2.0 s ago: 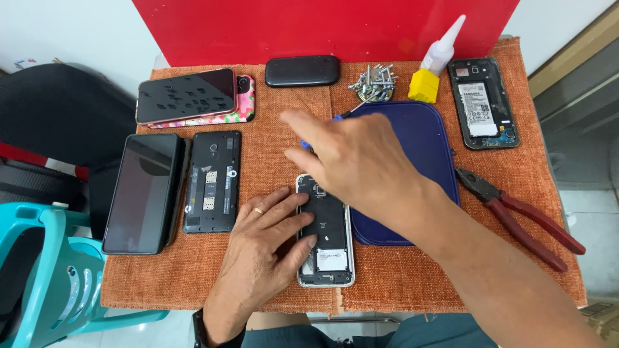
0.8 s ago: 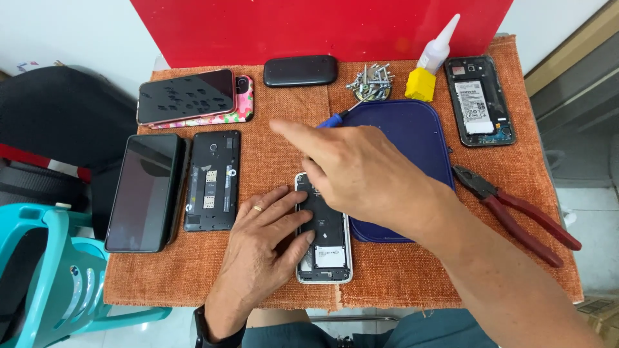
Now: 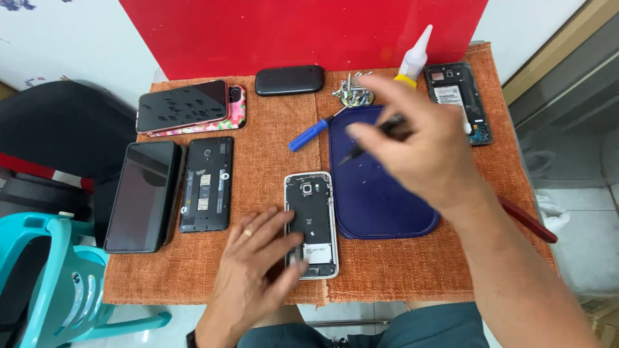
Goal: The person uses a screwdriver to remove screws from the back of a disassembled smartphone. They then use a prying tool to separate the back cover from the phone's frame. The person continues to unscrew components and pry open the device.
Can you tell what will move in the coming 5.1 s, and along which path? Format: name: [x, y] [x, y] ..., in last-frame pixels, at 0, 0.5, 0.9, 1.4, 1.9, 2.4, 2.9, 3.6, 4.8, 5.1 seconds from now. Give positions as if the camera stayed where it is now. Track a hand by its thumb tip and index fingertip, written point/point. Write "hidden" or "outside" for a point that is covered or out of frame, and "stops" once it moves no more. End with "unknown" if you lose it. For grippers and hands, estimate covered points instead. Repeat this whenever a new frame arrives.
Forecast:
black precision screwdriver: [372, 138] [394, 148] [405, 119] [391, 124] [389, 123] [393, 122] [389, 131] [334, 216] [322, 224] [322, 225]
left hand: [304, 260]/[300, 236] [315, 279]/[302, 242] [316, 276]/[299, 243] [315, 278]/[298, 244] [315, 277]/[298, 246] [316, 277]/[298, 247] [312, 275]/[294, 238] [266, 252]/[284, 240] [266, 252]/[278, 243] [264, 253]/[278, 244]
right hand: [348, 137]/[348, 92] [387, 125]/[383, 94] [396, 105]/[406, 70] [384, 113]/[391, 76] [378, 118]/[385, 81] [390, 102]/[403, 70] [392, 106]/[396, 101] [319, 200]/[318, 187] [310, 215]/[307, 194] [310, 216]/[306, 194]

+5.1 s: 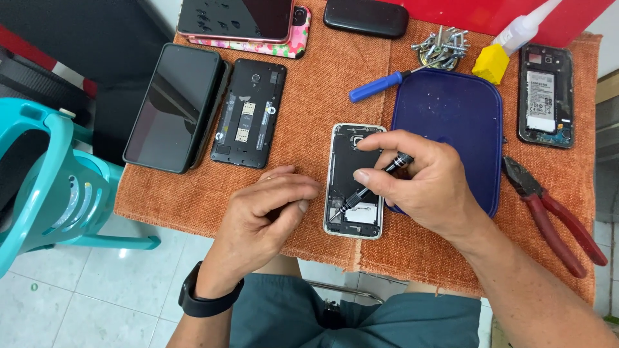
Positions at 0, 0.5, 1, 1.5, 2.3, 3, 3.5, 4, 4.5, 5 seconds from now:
left hand: [304, 201]/[322, 195] [305, 202]/[321, 196] [305, 202]/[321, 196] [306, 202]/[321, 197] [306, 201]/[322, 197] [303, 207]/[323, 203] [315, 218]/[327, 230] [299, 207]/[323, 217] [301, 205]/[323, 216] [295, 209]/[324, 204]
right hand: [359, 175]/[361, 150] [356, 174]/[358, 150] [357, 171]/[356, 150] [357, 172]/[357, 150] [357, 170]/[356, 150] [359, 173]/[361, 148] [365, 171]/[367, 146] [356, 182]/[360, 153] [356, 185]/[358, 156] [317, 219]/[286, 187]

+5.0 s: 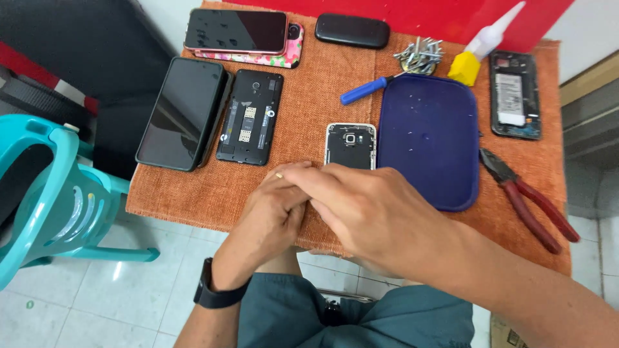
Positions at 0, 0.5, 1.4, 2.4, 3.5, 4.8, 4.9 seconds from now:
left hand: [297, 197]/[323, 192] [318, 240]/[325, 208] [320, 242]/[323, 215] [322, 238]/[325, 216] [320, 241]/[329, 208] [324, 236]/[333, 202] [324, 235]/[333, 204]
right hand: [318, 199]/[290, 170] [311, 195]/[293, 173] [314, 194]/[296, 168] [309, 197]/[293, 173] [315, 196]/[291, 178] [322, 197]/[302, 165] [326, 196]/[301, 166]

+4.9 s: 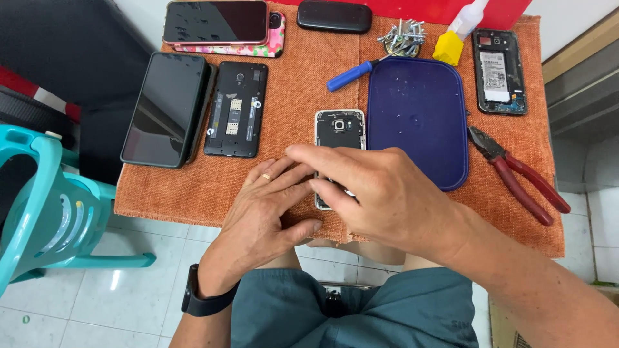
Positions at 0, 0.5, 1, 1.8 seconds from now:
right hand: [317, 180]/[289, 151] [319, 177]/[296, 148] [318, 178]/[296, 150] [311, 191]/[274, 170]

